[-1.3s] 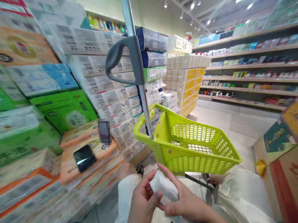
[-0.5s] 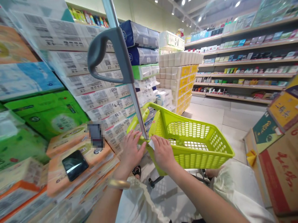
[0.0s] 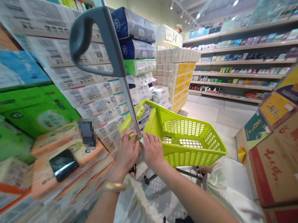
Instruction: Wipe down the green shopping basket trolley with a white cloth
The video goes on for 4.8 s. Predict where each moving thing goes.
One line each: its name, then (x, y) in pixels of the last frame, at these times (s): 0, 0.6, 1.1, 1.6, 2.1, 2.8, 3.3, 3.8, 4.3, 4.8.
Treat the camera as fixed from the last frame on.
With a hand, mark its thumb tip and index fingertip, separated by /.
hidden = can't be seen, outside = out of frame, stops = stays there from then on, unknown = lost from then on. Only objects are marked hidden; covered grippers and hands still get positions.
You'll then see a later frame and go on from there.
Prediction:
white cloth: (142, 141) (182, 148) (161, 146) (187, 149) (161, 145) (152, 145) (176, 150) (156, 153) (165, 149) (175, 151)
left hand: (136, 142)/(139, 136) (137, 141)/(140, 135) (138, 142)/(140, 135) (138, 140)/(141, 134) (138, 140)/(140, 134) (138, 140)/(139, 135) (139, 139)/(139, 133) (138, 139)/(139, 133) (140, 135)/(140, 129) (140, 137)/(140, 129)
right hand: (142, 143)/(142, 135) (182, 148)/(179, 143) (163, 147)/(158, 140) (188, 150)/(183, 144) (165, 148)/(158, 139) (155, 150)/(150, 139) (179, 153)/(174, 148) (160, 155)/(154, 154) (171, 153)/(164, 151) (180, 155)/(173, 153)

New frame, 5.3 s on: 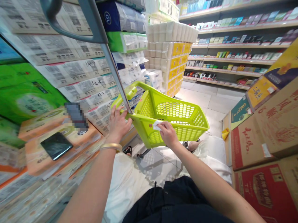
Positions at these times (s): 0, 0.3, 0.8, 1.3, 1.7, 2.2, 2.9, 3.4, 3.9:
white cloth: (157, 126) (186, 130) (157, 125) (191, 128) (174, 122) (157, 120) (157, 119) (188, 124) (202, 131)
right hand: (163, 129)/(155, 126) (189, 132)/(185, 129) (162, 128)/(156, 125) (194, 130)/(191, 128) (176, 126)/(172, 123) (162, 124)/(155, 117) (160, 123)/(155, 117) (191, 127)/(186, 122) (204, 133)/(200, 128)

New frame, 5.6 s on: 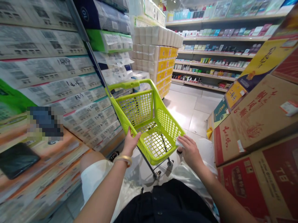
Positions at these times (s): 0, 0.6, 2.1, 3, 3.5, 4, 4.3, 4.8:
green shopping basket trolley: (147, 121) (146, 121) (146, 124) (164, 138) (144, 124) (144, 123) (143, 125) (146, 128)
white cloth: (179, 142) (169, 151) (164, 154) (160, 157) (157, 158) (154, 160) (143, 167) (143, 174)
right hand: (183, 146)/(175, 139) (174, 153)/(164, 148) (168, 156)/(160, 151) (163, 160)/(156, 155) (161, 162)/(153, 156) (157, 162)/(151, 158) (145, 170)/(142, 169) (145, 175)/(144, 176)

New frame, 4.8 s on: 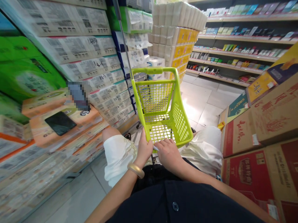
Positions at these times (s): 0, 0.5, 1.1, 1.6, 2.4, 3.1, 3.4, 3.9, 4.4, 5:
green shopping basket trolley: (161, 110) (163, 111) (166, 112) (167, 109) (167, 106) (167, 115) (168, 109) (170, 105) (174, 103) (172, 102)
white cloth: (156, 147) (157, 149) (151, 147) (166, 141) (166, 138) (156, 148) (148, 138) (148, 126) (170, 119) (168, 118)
left hand: (151, 141)/(147, 125) (152, 143)/(147, 127) (148, 140)/(147, 124) (146, 131)/(146, 117) (144, 124)/(144, 112) (138, 126)/(140, 117) (138, 121)/(132, 116) (148, 120)/(146, 119) (150, 120)/(146, 119) (149, 116)/(145, 116)
right hand: (157, 148)/(156, 149) (157, 149)/(157, 152) (152, 147)/(151, 148) (169, 143)/(165, 141) (170, 141)/(164, 137) (158, 151)/(154, 145) (151, 140)/(147, 134) (151, 130)/(147, 123) (171, 123)/(164, 118) (172, 119)/(165, 115)

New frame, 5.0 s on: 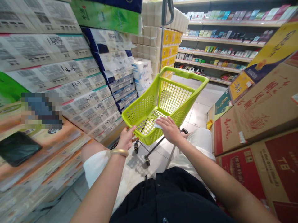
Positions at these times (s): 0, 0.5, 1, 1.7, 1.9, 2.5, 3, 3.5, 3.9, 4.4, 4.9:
white cloth: (158, 125) (152, 122) (155, 119) (167, 117) (152, 129) (167, 118) (139, 131) (161, 119) (154, 123) (161, 121) (137, 138)
left hand: (138, 125)/(133, 126) (135, 127)/(136, 121) (139, 136)/(141, 129) (140, 139)/(141, 131) (139, 141)/(142, 134) (137, 139)/(140, 134) (136, 140)/(139, 136) (137, 140)/(140, 135) (138, 140)/(141, 135) (139, 141)/(141, 134) (138, 142)/(138, 131)
right hand: (162, 126)/(155, 122) (155, 126)/(149, 120) (157, 123)/(152, 118) (169, 121)/(164, 117) (154, 133)/(148, 129) (168, 122)/(163, 118) (143, 136)/(136, 133) (165, 119)/(158, 117) (156, 124)/(150, 122) (164, 122)/(157, 119) (141, 138)/(133, 134)

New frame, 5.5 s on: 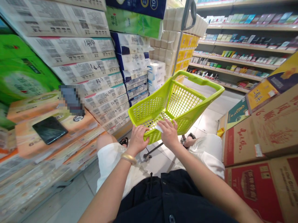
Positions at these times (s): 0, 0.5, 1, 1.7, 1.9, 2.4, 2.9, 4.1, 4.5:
white cloth: (159, 128) (178, 117) (160, 124) (157, 124) (163, 121) (175, 116) (160, 122) (169, 116) (162, 120)
left hand: (147, 138)/(149, 132) (145, 137)/(147, 133) (142, 136)/(143, 131) (141, 135)/(143, 130) (145, 133)/(146, 127) (153, 133)/(153, 120) (150, 134)/(152, 123) (147, 133)/(148, 123) (145, 133)/(146, 123)
right hand: (164, 130)/(157, 124) (181, 120)/(174, 114) (166, 126)/(158, 121) (162, 126)/(155, 121) (166, 124)/(159, 119) (178, 119)/(171, 113) (166, 125)/(159, 119) (172, 120)/(167, 113) (167, 123)/(160, 116)

